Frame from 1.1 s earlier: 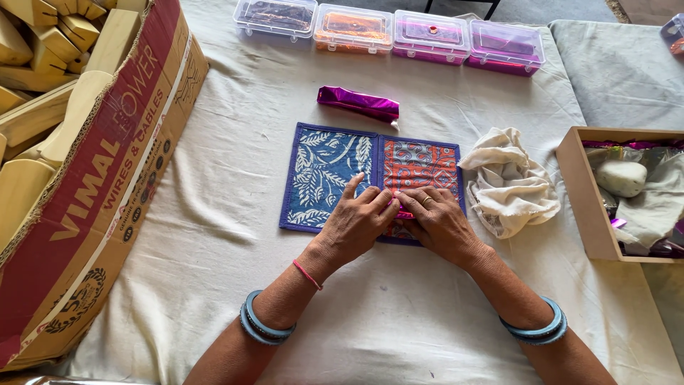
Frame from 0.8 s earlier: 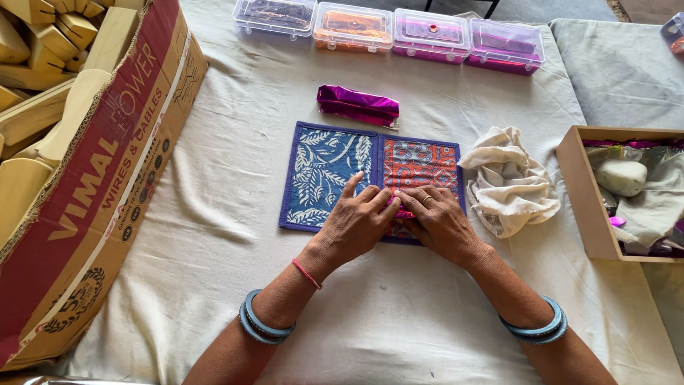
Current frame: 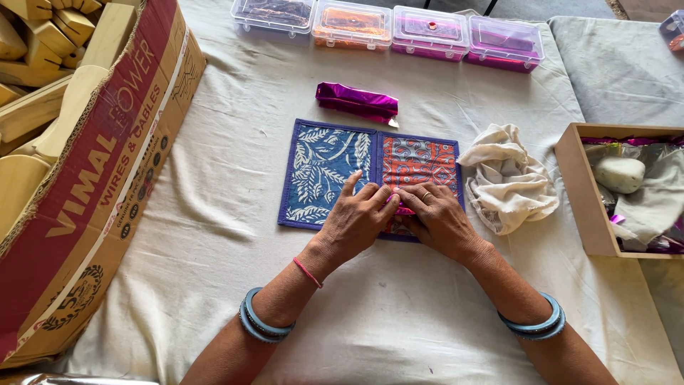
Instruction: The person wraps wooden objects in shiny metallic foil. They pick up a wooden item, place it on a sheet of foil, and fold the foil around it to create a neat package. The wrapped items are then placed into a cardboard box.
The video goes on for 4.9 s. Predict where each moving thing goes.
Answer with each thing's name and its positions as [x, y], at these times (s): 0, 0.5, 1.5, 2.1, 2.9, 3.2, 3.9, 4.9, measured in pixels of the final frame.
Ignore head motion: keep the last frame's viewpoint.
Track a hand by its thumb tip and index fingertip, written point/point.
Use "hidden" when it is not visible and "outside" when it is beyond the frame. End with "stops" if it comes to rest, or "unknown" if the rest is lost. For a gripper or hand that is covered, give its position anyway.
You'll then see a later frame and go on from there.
left hand: [387, 214]/[395, 196] [381, 206]/[391, 189] [378, 206]/[389, 186] [379, 207]/[390, 188] [384, 208]/[384, 189] [385, 210]/[385, 191] [383, 209]/[384, 187] [381, 207]/[381, 178]
right hand: [402, 221]/[395, 188] [403, 227]/[399, 191] [409, 217]/[399, 190] [403, 220]/[397, 190] [406, 217]/[400, 191] [405, 217]/[400, 192] [404, 216]/[400, 191] [405, 211]/[407, 179]

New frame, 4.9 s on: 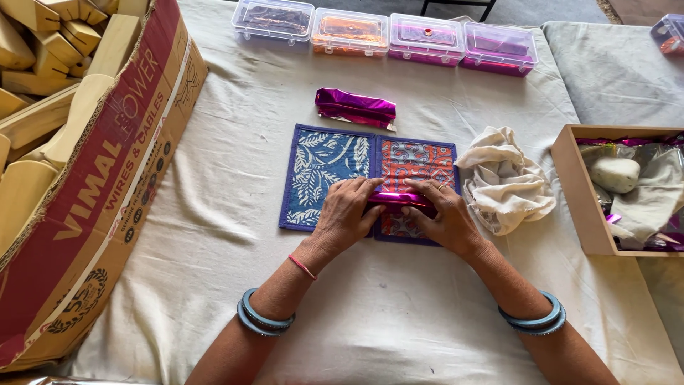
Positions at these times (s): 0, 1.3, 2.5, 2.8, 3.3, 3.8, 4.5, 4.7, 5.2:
left hand: [381, 208]/[381, 179] [376, 196]/[375, 189] [358, 193]/[344, 208] [370, 205]/[357, 203] [365, 196]/[362, 199] [362, 195]/[359, 199] [377, 216]/[372, 187] [379, 216]/[371, 189] [376, 205]/[360, 192]
right hand: [405, 211]/[406, 180] [411, 204]/[412, 186] [402, 217]/[398, 194] [403, 216]/[401, 192] [406, 217]/[405, 186] [405, 218]/[404, 189] [408, 220]/[402, 188] [406, 218]/[405, 185] [398, 210]/[394, 187]

